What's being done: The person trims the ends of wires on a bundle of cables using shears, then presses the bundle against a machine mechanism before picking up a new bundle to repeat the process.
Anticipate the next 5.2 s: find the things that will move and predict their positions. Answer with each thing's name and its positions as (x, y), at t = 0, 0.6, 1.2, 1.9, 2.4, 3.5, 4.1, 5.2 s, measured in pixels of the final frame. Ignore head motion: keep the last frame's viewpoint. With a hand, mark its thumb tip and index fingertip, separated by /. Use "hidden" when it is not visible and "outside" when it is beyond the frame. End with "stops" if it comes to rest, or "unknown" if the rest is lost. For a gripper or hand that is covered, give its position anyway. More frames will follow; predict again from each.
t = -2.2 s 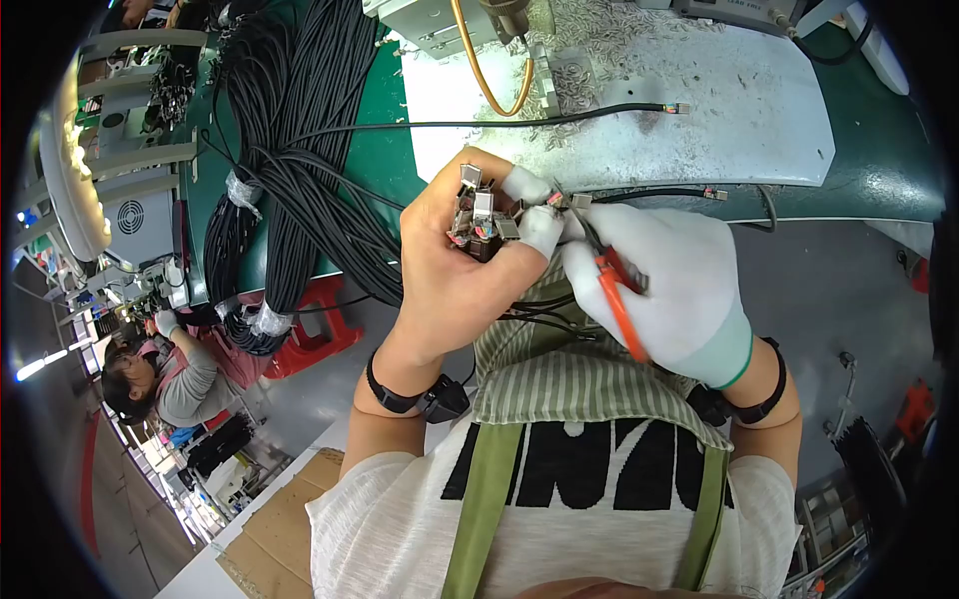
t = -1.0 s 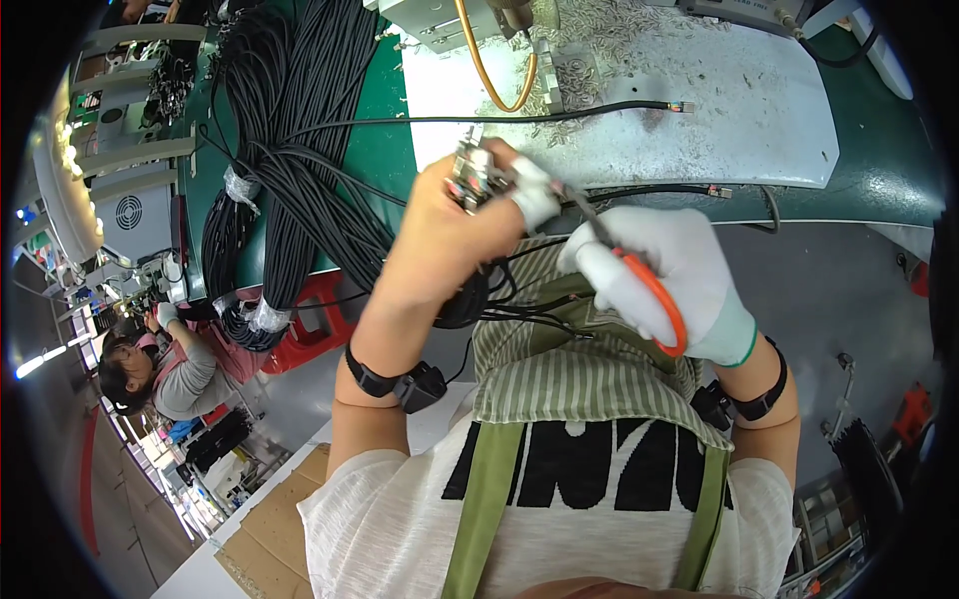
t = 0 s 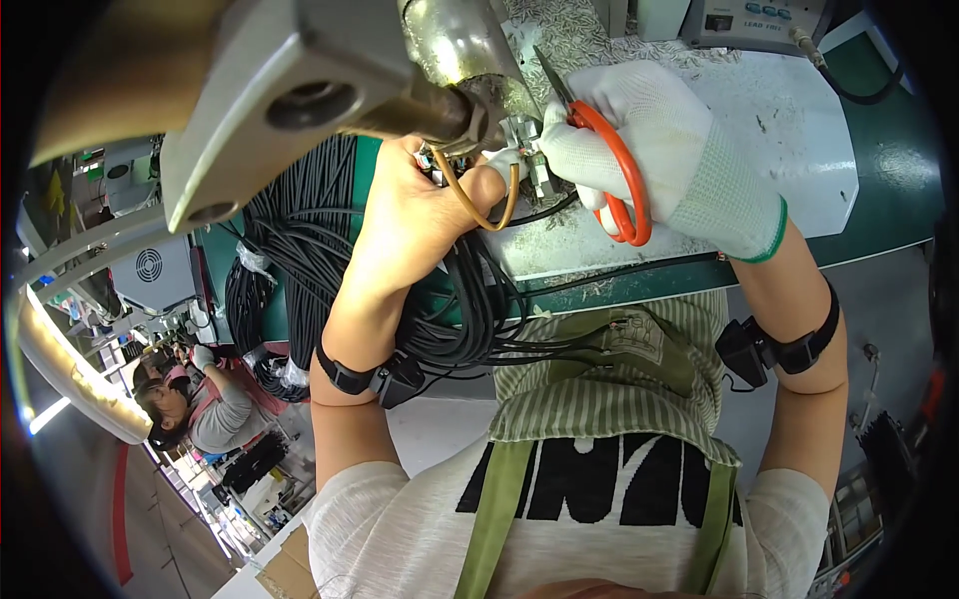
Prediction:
orange-handled shears: (598, 132) (521, 202) (565, 112) (601, 226) (599, 223) (584, 256) (530, 56) (509, 93)
bundle of black cables with metal connectors: (462, 240) (417, 303) (445, 228) (487, 250) (471, 238) (466, 225) (418, 165) (405, 199)
left hand: (512, 167)/(501, 153) (455, 241)/(441, 228) (486, 157)/(472, 150) (528, 253)/(532, 239) (521, 240)/(514, 215) (525, 225)/(499, 199) (439, 91)/(435, 89) (426, 125)/(414, 138)
right hand: (549, 151)/(565, 157) (473, 241)/(499, 232) (523, 154)/(538, 138) (583, 199)/(589, 174) (565, 231)/(565, 216) (560, 241)/(563, 228) (484, 69)/(503, 84) (466, 110)/(489, 114)

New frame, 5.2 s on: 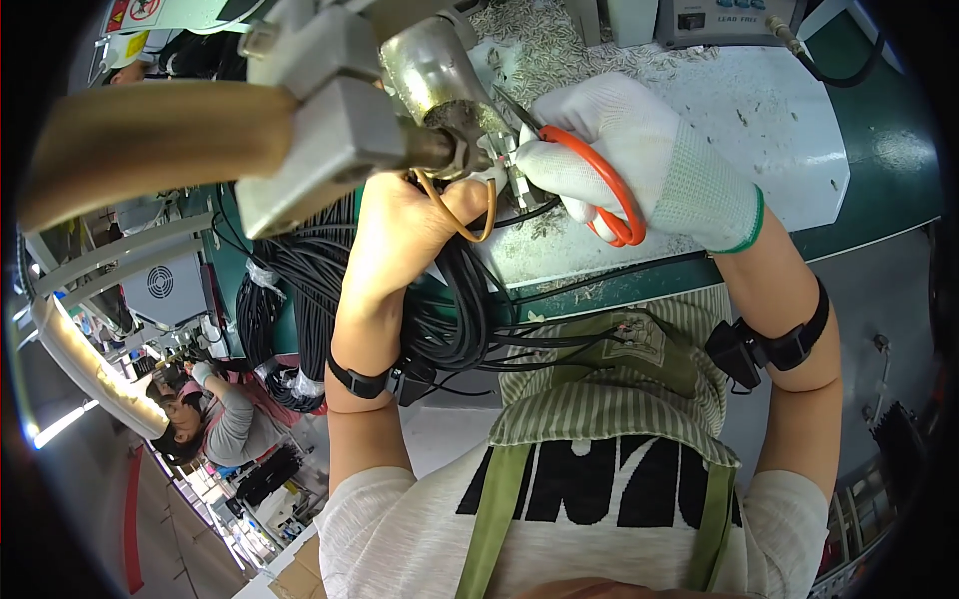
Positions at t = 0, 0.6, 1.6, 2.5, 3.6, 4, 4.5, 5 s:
orange-handled shears: (578, 151) (750, 222) (647, 225) (656, 298) (630, 134) (591, 112) (593, 135) (593, 127)
bundle of black cables with metal connectors: (456, 252) (453, 259) (538, 251) (534, 277) (472, 226) (463, 226) (464, 242) (464, 226)
left hand: (483, 173)/(469, 184) (422, 198)/(440, 190) (577, 253)/(555, 208) (579, 262)/(559, 222) (495, 139)/(489, 137) (497, 144)/(490, 134) (493, 166)/(489, 161) (485, 153)/(485, 155)
right hand: (530, 169)/(554, 171) (712, 193)/(726, 173) (601, 213)/(614, 244) (620, 300)/(628, 291) (587, 146)/(609, 163) (536, 124)/(564, 141) (545, 149)/(561, 156) (564, 153)/(578, 152)

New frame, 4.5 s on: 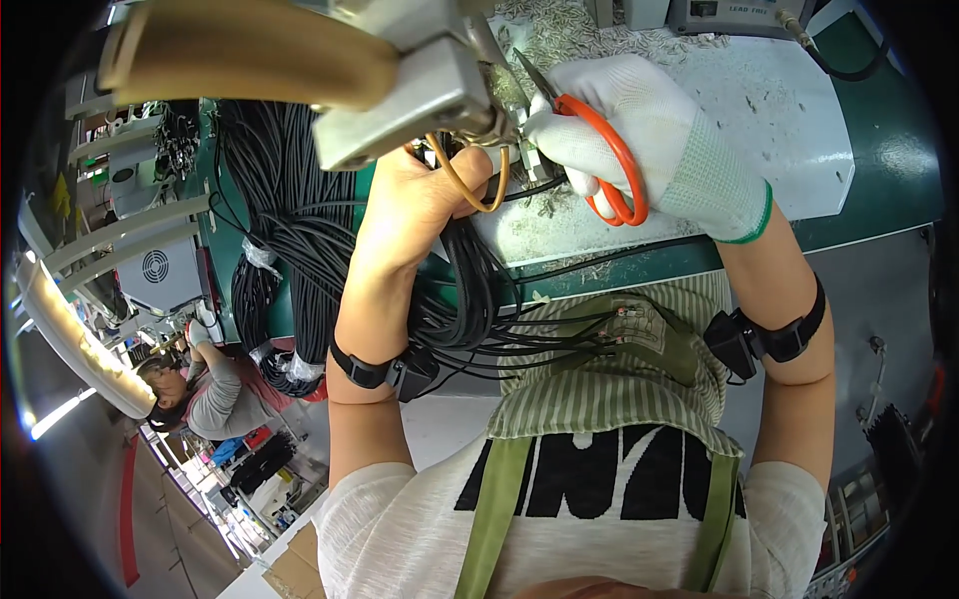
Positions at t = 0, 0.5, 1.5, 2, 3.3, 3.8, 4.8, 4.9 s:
orange-handled shears: (590, 126) (591, 117) (605, 234) (670, 212) (623, 275) (612, 267) (587, 109) (587, 112)
bundle of black cables with metal connectors: (457, 229) (457, 213) (447, 226) (484, 235) (518, 251) (504, 240) (450, 220) (451, 221)
left hand: (488, 153)/(484, 148) (480, 140)/(480, 142) (491, 193)/(498, 160) (534, 245)/(538, 207) (550, 238)/(544, 198) (559, 239)/(542, 203) (497, 134)/(487, 137) (496, 140)/(485, 139)
right hand: (541, 137)/(557, 146) (561, 143)/(574, 142) (562, 229)/(563, 213) (619, 206)/(634, 217) (599, 256)/(607, 230) (603, 239)/(609, 218) (534, 123)/(557, 140) (534, 130)/(563, 149)

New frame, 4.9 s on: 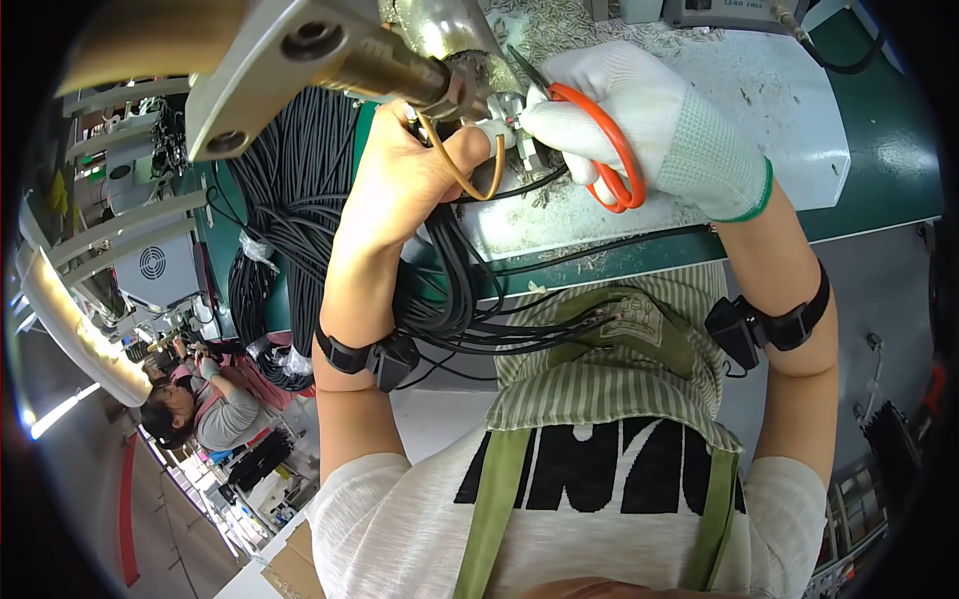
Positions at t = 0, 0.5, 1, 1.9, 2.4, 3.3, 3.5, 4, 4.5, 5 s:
orange-handled shears: (581, 108) (563, 140) (578, 136) (615, 235) (652, 224) (628, 267) (633, 273) (601, 260) (648, 166) (589, 104)
bundle of black cables with metal connectors: (445, 219) (443, 250) (441, 215) (464, 243) (524, 232) (501, 227) (496, 236) (485, 232) (450, 233) (452, 215)
left hand: (490, 137)/(479, 136) (478, 161)/(469, 144) (455, 149)/(465, 141) (448, 195)/(486, 187) (548, 233)/(554, 210) (561, 230)/(546, 204) (561, 230)/(539, 191) (546, 235)/(526, 197) (471, 147)/(463, 149) (491, 135)/(472, 146)
right hand: (528, 126)/(558, 145) (516, 159)/(550, 169) (558, 155)/(571, 143) (586, 225)/(582, 203) (619, 207)/(631, 205) (634, 231)/(638, 206) (606, 266)/(635, 255) (596, 225)/(608, 211) (594, 160)/(616, 174) (528, 114)/(574, 146)

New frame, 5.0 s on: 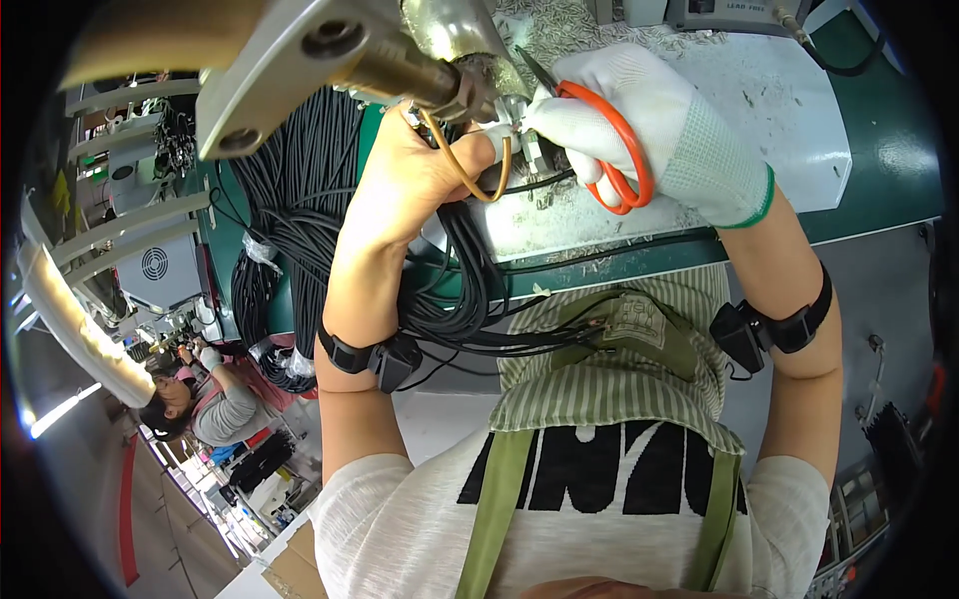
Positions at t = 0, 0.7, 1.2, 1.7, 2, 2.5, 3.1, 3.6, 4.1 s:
orange-handled shears: (593, 109) (583, 126) (662, 187) (594, 202) (632, 189) (598, 267) (612, 278) (619, 268) (572, 102)
bundle of black cables with metal connectors: (456, 219) (450, 231) (450, 226) (520, 242) (503, 235) (479, 238) (492, 232) (483, 216) (457, 212)
left hand: (496, 139)/(476, 150) (483, 158)/(481, 146) (493, 227)/(507, 222) (541, 268)/(551, 225) (548, 237)/(528, 198) (536, 237)/(508, 205) (548, 237)/(524, 197) (533, 214)/(522, 196) (490, 114)/(477, 130)
right hand: (533, 118)/(579, 150) (528, 159)/(558, 160) (617, 175)/(640, 164) (574, 204)/(582, 196) (588, 197)/(598, 213) (599, 230)/(593, 187) (588, 269)/(591, 251) (582, 249)/(594, 245) (529, 122)/(553, 116)

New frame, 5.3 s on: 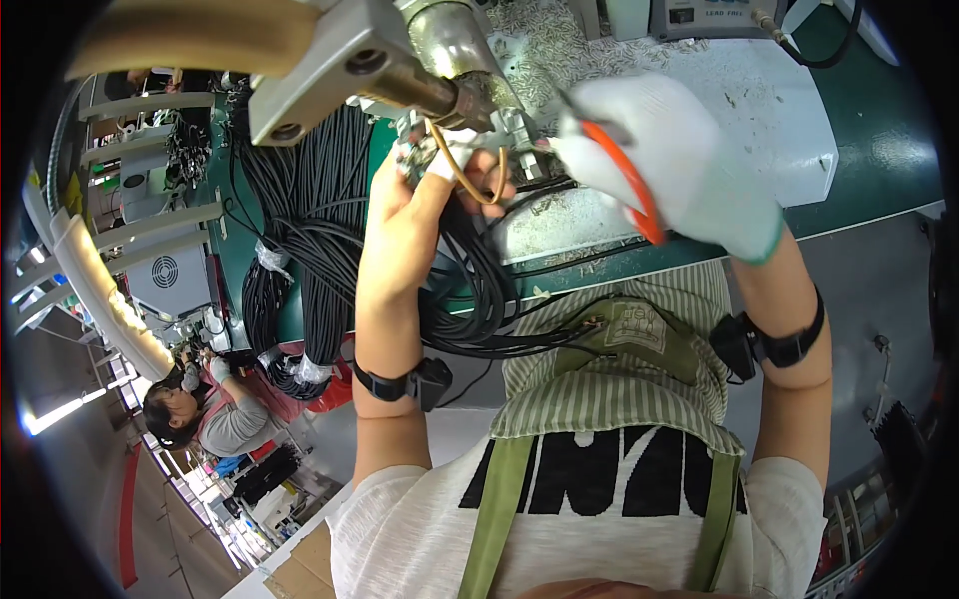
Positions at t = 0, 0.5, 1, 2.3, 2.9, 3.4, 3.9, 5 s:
orange-handled shears: (602, 145) (612, 218) (608, 216) (579, 291) (611, 291) (589, 283) (646, 194) (586, 148)
bundle of black cables with metal connectors: (456, 225) (479, 251) (503, 258) (450, 246) (491, 261) (488, 248) (447, 258) (473, 279)
left hand: (485, 159)/(482, 158) (548, 274)/(539, 232) (524, 264)/(516, 220) (502, 273)/(502, 244) (541, 257)/(512, 217) (533, 251)/(513, 219) (463, 174)/(465, 183) (510, 186)/(496, 161)
right hand: (586, 154)/(596, 138) (578, 220)/(592, 223) (575, 217)/(594, 235) (553, 279)/(561, 247) (586, 278)/(591, 262) (581, 245)/(588, 235) (593, 185)/(621, 208) (538, 188)/(563, 176)

